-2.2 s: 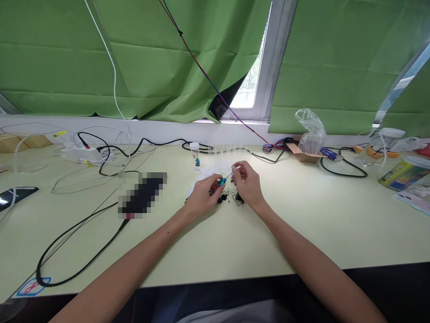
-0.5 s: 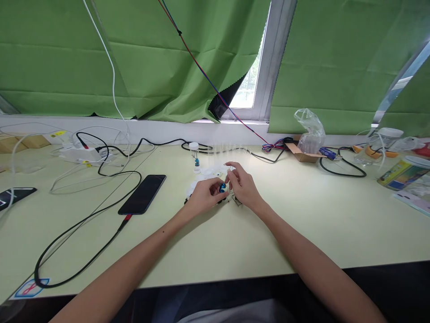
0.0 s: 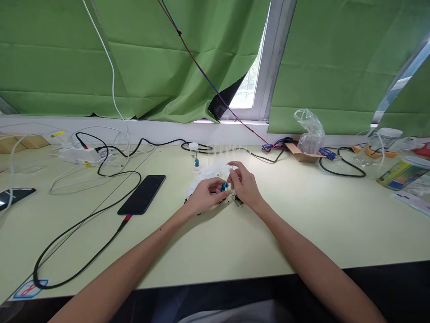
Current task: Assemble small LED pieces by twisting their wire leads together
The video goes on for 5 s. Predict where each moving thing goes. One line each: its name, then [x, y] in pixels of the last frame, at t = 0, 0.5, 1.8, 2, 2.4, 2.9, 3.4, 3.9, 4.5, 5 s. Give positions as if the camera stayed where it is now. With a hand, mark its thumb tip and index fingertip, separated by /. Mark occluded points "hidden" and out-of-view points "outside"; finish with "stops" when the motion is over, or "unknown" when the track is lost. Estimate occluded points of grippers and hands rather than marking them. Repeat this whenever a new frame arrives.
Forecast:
blue metal piece with thin rod: [224, 186] [227, 186] [225, 188] [225, 188] [225, 188] [219, 181] [216, 178] [215, 177] [215, 177] [211, 173]
small white round cap: [233, 168] [234, 167] [230, 169] [230, 169] [229, 169] [234, 167] [236, 177] [242, 177] hidden hidden
left hand: [231, 192]/[230, 189] [230, 190]/[232, 186] [234, 195]/[231, 193] [233, 194]/[231, 194] [232, 194]/[228, 193] [226, 185]/[221, 184] [221, 182]/[218, 180] [220, 180]/[218, 176] [220, 181]/[218, 177] [218, 178]/[215, 174]
right hand: [232, 170]/[227, 166] [232, 170]/[229, 165] [227, 174]/[227, 168] [228, 174]/[227, 167] [228, 173]/[224, 165] [236, 168]/[231, 165] [238, 178]/[231, 177] [245, 177]/[238, 176] [236, 180]/[234, 180] [217, 198]/[215, 198]

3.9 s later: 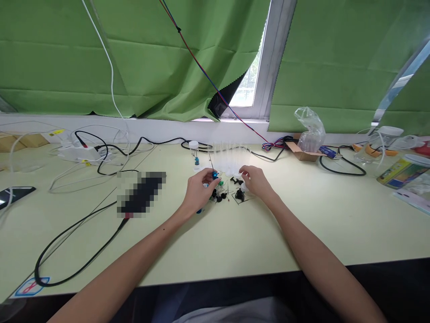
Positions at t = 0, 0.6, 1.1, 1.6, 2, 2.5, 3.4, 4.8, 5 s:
small white round cap: [243, 176] hidden hidden [246, 186] [246, 186] hidden hidden hidden hidden
left hand: [220, 179]/[218, 174] [221, 179]/[218, 175] [218, 176]/[215, 173] [217, 176]/[214, 172] [217, 177]/[215, 173] [216, 175]/[213, 173] [230, 185]/[228, 183] stops
right hand: [245, 175]/[239, 175] [236, 179]/[234, 178] [217, 197]/[215, 197] [205, 210]/[204, 209] [206, 208]/[205, 210] [219, 183]/[219, 186] [224, 173]/[224, 176] stops

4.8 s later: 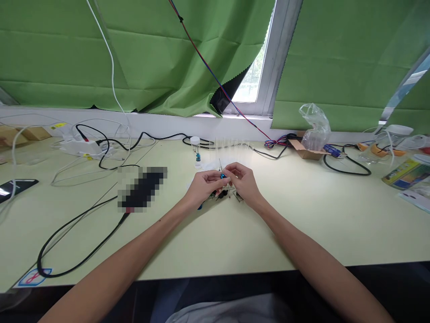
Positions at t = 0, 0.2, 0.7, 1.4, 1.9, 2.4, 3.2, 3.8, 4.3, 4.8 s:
left hand: [231, 180]/[229, 180] [231, 181]/[229, 179] [232, 182]/[231, 180] [232, 182]/[230, 180] [232, 182]/[231, 181] [231, 180]/[225, 179] [227, 178]/[221, 176] stops
right hand: [223, 171]/[225, 173] [224, 170]/[225, 173] [224, 171]/[225, 171] [224, 170]/[225, 171] [224, 170]/[225, 171] [228, 166]/[228, 170] [234, 187]/[234, 190] [233, 193]/[236, 192] [236, 190]/[236, 193] [238, 193]/[237, 195]

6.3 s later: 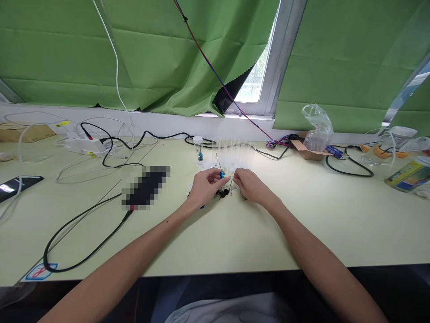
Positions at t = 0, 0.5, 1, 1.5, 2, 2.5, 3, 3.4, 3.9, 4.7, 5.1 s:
small metal hex key: [231, 183] [230, 166] [232, 166] [229, 173] stops
right hand: [237, 178]/[236, 183] [238, 165]/[238, 169] [239, 160]/[241, 166] [236, 163]/[238, 168] [236, 164]/[237, 169] [235, 165]/[238, 170] [232, 169]/[235, 170] [231, 170]/[234, 167] [231, 166]/[234, 170] [232, 166]/[232, 172] [231, 169]/[225, 172]

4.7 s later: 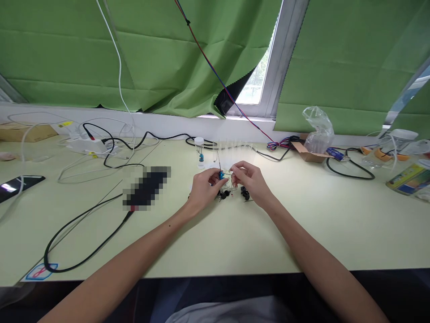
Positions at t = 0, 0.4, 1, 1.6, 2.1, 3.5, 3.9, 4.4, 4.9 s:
right hand: [233, 168]/[233, 173] [233, 170]/[226, 173] [229, 177]/[223, 175] [227, 176]/[228, 178] [233, 168]/[227, 176] [226, 176]/[225, 177] [231, 169]/[229, 179] [234, 168]/[224, 174] [229, 172]/[223, 173]

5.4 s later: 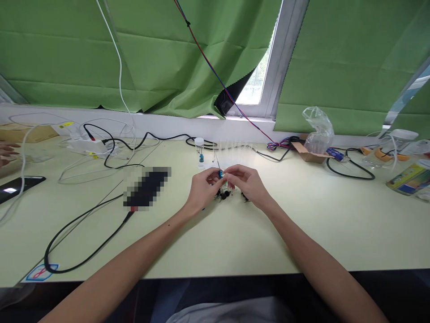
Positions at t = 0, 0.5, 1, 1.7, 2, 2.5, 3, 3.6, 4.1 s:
right hand: [226, 176]/[225, 175] [225, 179]/[225, 178] [226, 177]/[226, 179] [233, 169]/[225, 173] [231, 171]/[222, 174] [227, 176]/[223, 173] [229, 171]/[228, 177] [234, 167]/[226, 175] [229, 173]/[221, 175]

